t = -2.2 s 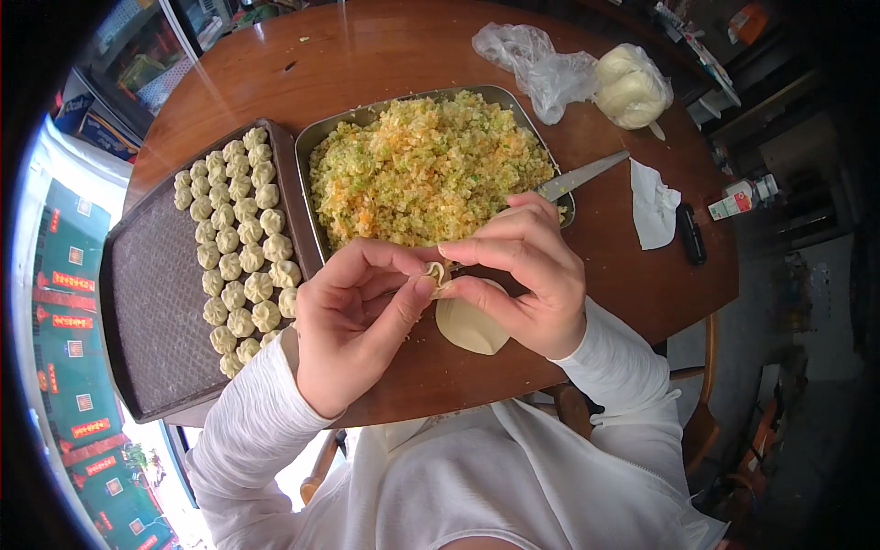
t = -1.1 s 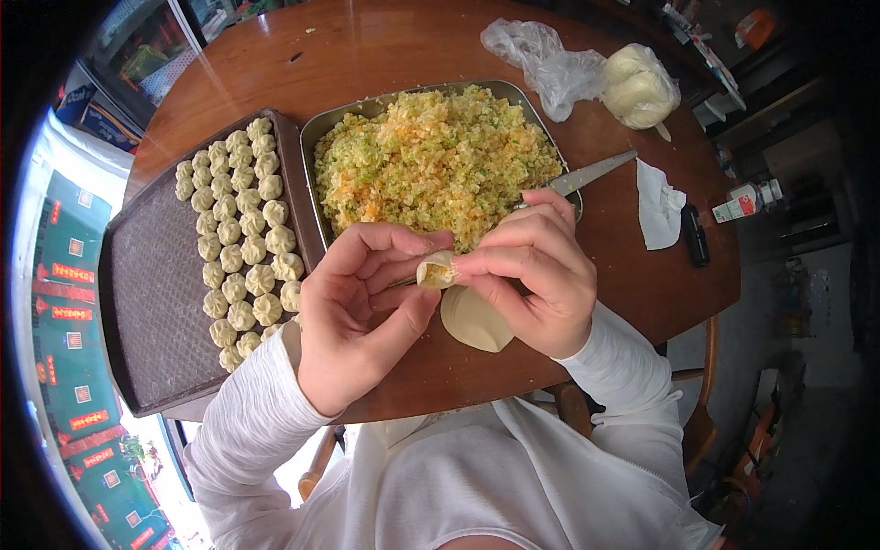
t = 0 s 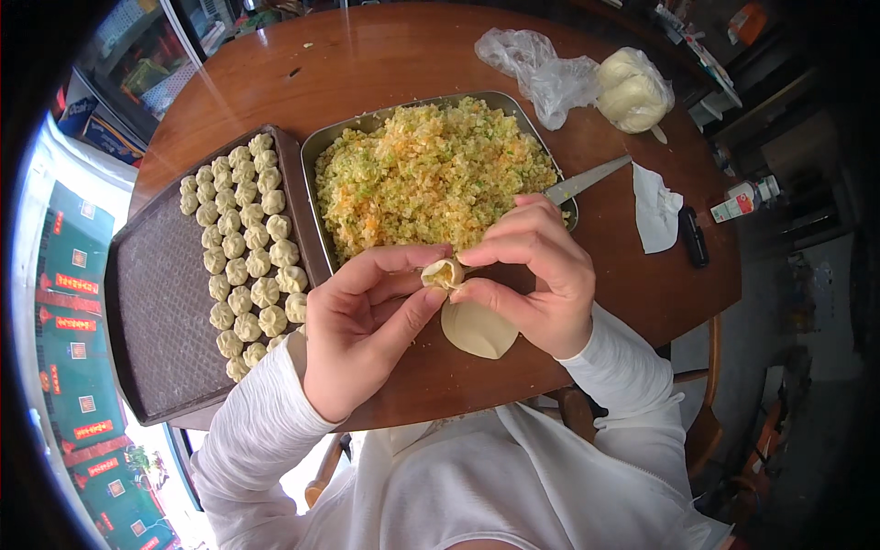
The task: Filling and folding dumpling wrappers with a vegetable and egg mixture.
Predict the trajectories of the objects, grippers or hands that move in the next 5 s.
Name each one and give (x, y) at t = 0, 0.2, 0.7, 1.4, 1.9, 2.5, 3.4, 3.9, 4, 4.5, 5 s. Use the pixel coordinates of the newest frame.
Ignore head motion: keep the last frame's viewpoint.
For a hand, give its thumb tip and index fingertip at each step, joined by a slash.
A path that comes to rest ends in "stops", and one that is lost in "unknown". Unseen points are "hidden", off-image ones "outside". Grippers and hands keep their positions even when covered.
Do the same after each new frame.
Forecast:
pleated dumpling: (441, 274) (440, 276) (439, 277) (442, 272) (437, 275) (436, 278) (434, 287) (431, 288) (431, 289) (436, 287) (433, 280)
left hand: (434, 298)/(437, 253) (433, 298)/(437, 255) (432, 300)/(438, 257) (429, 297)/(424, 254) (431, 294)/(426, 255) (433, 299)/(428, 264) (433, 306)/(432, 268) (438, 308)/(442, 264) (438, 308)/(440, 264) (445, 314)/(437, 254) (435, 300)/(436, 256)
right hand: (461, 292)/(474, 268) (462, 294)/(465, 268) (460, 290)/(466, 270) (465, 286)/(476, 274) (464, 289)/(473, 281) (465, 290)/(466, 277) (466, 293)/(466, 283) (470, 297)/(456, 284) (471, 297)/(457, 286) (469, 291)/(466, 281) (467, 289)/(468, 282)

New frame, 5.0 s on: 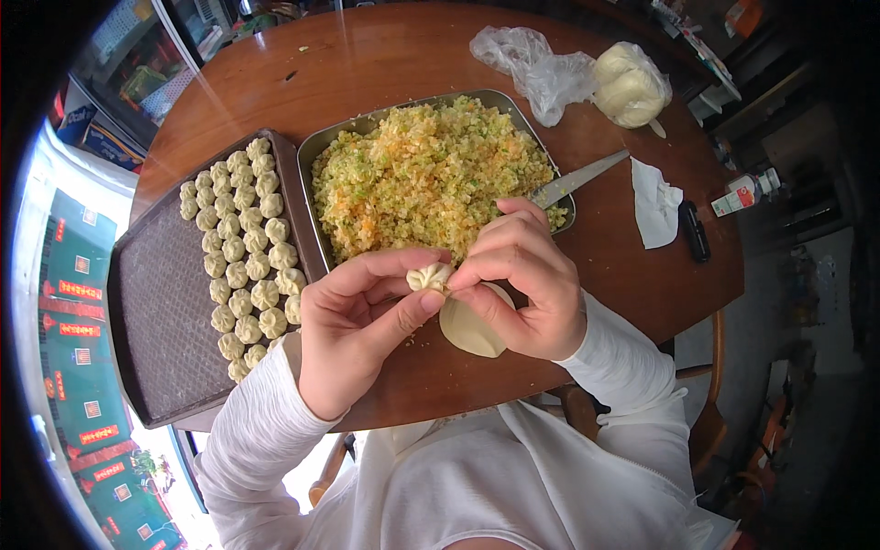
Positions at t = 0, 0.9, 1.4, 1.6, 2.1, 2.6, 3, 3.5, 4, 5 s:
pleated dumpling: (429, 279) (439, 298) (447, 321) (444, 320) (444, 312) (450, 317) (449, 313) (455, 318) (467, 330) (456, 331)
left hand: (431, 299)/(431, 255) (432, 306)/(427, 239) (461, 336)/(434, 241) (457, 335)/(434, 244) (454, 325)/(433, 236) (457, 331)/(437, 239) (454, 332)/(432, 249) (460, 343)/(440, 253) (465, 350)/(449, 252) (460, 351)/(439, 247)
right hand: (463, 288)/(463, 281) (458, 329)/(442, 262) (441, 352)/(434, 303) (437, 348)/(424, 305) (439, 330)/(423, 294) (438, 329)/(434, 303) (440, 340)/(444, 295) (443, 333)/(440, 306) (445, 349)/(445, 317) (443, 349)/(445, 324)

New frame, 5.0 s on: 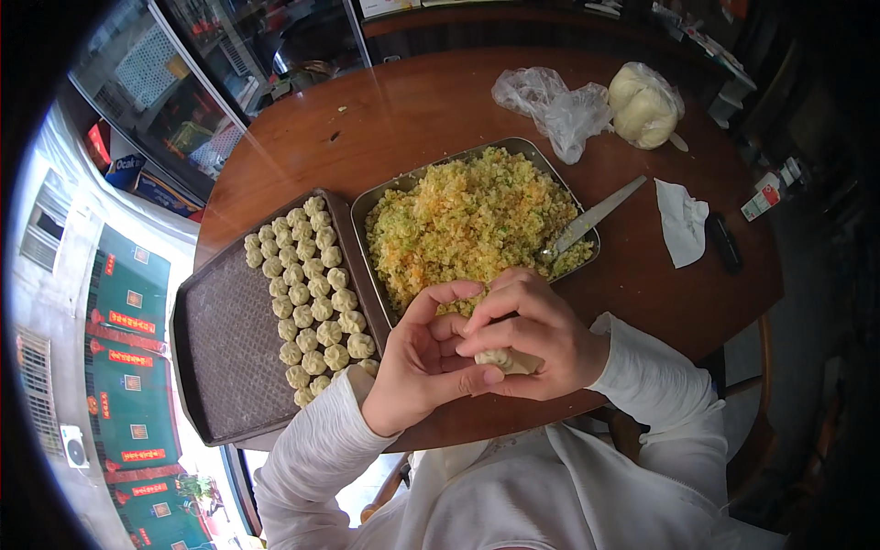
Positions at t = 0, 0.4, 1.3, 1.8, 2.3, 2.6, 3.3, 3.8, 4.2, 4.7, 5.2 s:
pleated dumpling: (494, 359) (491, 360) (233, 286) (248, 283) (251, 281) (254, 275) stops
round dumpling wrapper: (524, 362) (524, 362) (524, 362) (524, 362) (524, 362) (524, 362) (524, 362) (524, 350) (527, 346) (523, 315) (512, 301)
left hand: (496, 375)/(476, 288) (494, 373)/(467, 277) (249, 281)/(235, 266) (254, 280)/(245, 267) (255, 277)/(246, 267) (254, 273)/(249, 262) (247, 271)/(237, 262) (225, 268)/(214, 256) (323, 228)/(303, 190) (500, 319)/(519, 289) (487, 311)/(507, 274)
right hand: (483, 375)/(482, 352) (488, 396)/(470, 338) (548, 276)/(533, 289) (545, 285)/(529, 299) (532, 300)/(519, 310) (528, 318)/(522, 317) (535, 378)/(526, 355) (523, 334)/(522, 314) (521, 336)/(522, 324) (533, 333)/(533, 326) (529, 323)/(532, 316)

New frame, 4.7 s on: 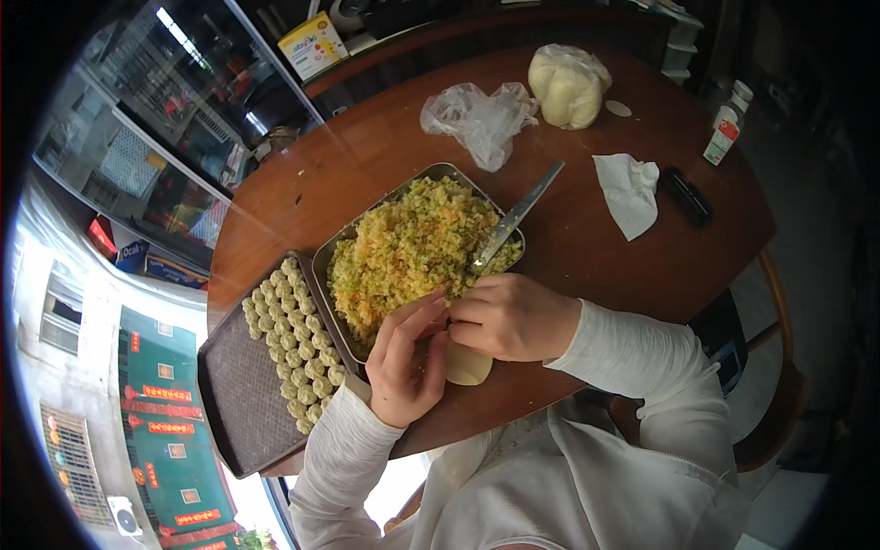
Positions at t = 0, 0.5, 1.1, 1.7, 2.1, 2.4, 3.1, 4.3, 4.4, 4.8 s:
round dumpling wrapper: (451, 324) (436, 314) (453, 337) (456, 340) (456, 343) (453, 342) (450, 340) (454, 338) (453, 339) (497, 425)
left hand: (435, 331)/(436, 303) (419, 327)/(417, 294) (434, 344)/(435, 310) (443, 345)/(434, 310) (442, 345)/(433, 310) (441, 343)/(434, 310) (442, 342)/(434, 310) (443, 343)/(438, 316) (443, 343)/(439, 318) (442, 343)/(447, 329)
right hand: (472, 339)/(469, 332) (469, 330)/(470, 324) (475, 343)/(471, 334) (480, 347)/(475, 339) (478, 353)/(472, 346) (472, 351)/(472, 341) (474, 351)/(470, 340) (478, 382)/(485, 370) (480, 388)/(486, 376) (516, 428)/(517, 421)

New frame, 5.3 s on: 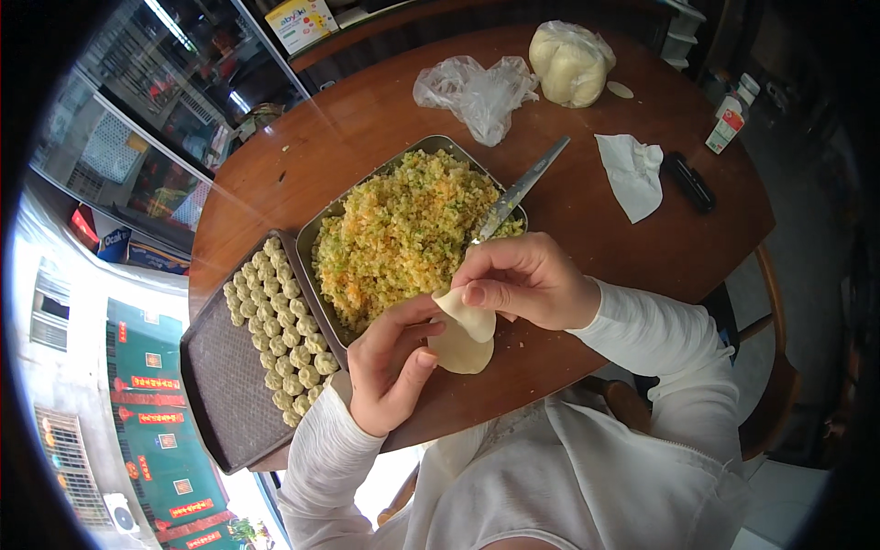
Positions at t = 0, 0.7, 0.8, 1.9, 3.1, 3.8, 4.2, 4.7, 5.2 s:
round dumpling wrapper: (467, 312) (435, 307) (436, 310) (463, 350) (306, 268) (287, 270) (282, 269) (290, 269) (301, 268)
flat metal filling spatula: (518, 191) (518, 191) (518, 191) (516, 183) (436, 308) (417, 296) (423, 327) (428, 280) (437, 271)
left hand: (438, 337)/(428, 295) (408, 330)/(415, 323) (410, 329)/(419, 323) (443, 342)/(461, 341) (289, 288)/(295, 263) (274, 288)/(278, 267) (267, 285)/(273, 265) (272, 283)/(283, 264) (283, 279)/(294, 263)
right hand: (472, 302)/(457, 300) (458, 299)/(452, 285) (457, 304)/(452, 290) (553, 132)/(529, 144) (463, 339)/(443, 325) (454, 319)/(431, 308) (446, 357)/(427, 343) (469, 288)/(454, 277) (469, 236)/(451, 252)

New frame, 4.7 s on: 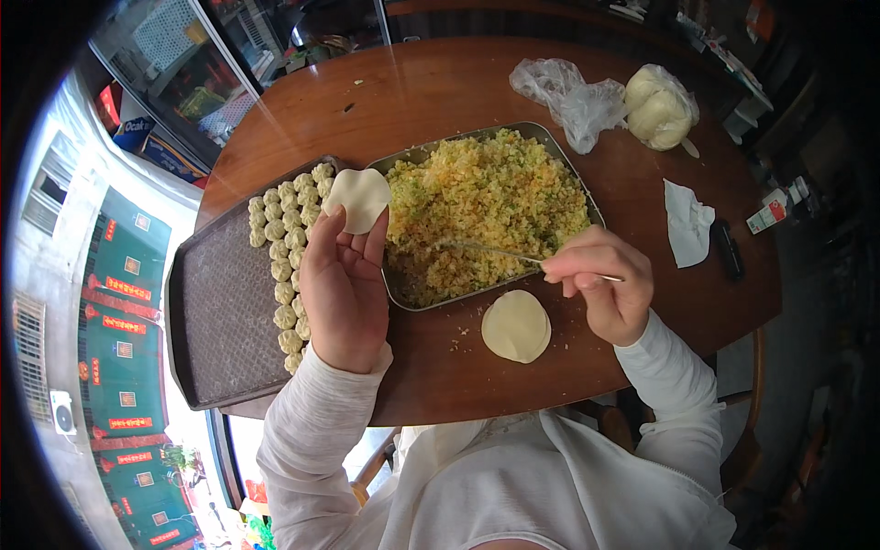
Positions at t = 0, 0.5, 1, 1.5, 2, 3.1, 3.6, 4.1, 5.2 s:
round dumpling wrapper: (356, 199) (370, 202) (381, 204) (442, 229) (436, 224) (475, 250) (494, 280) (509, 302) (494, 283)
flat metal filling spatula: (523, 257) (521, 252) (539, 225) (549, 211) (515, 249) (606, 205) (589, 219) stops
left hand: (332, 208)/(347, 191) (347, 207)/(360, 194) (358, 215)/(370, 191) (409, 223)/(438, 215) (406, 216)/(432, 208) (448, 246)/(472, 233) (468, 257)/(496, 262) (497, 303)/(518, 289) (488, 284)/(503, 261)
right hand: (572, 277)/(557, 262) (571, 228)/(543, 238) (615, 192)/(585, 199) (625, 235)/(598, 218) (578, 329)/(579, 307) (660, 169)/(644, 175) (595, 226)/(600, 180) (532, 313)/(531, 294) (526, 283)/(536, 279)

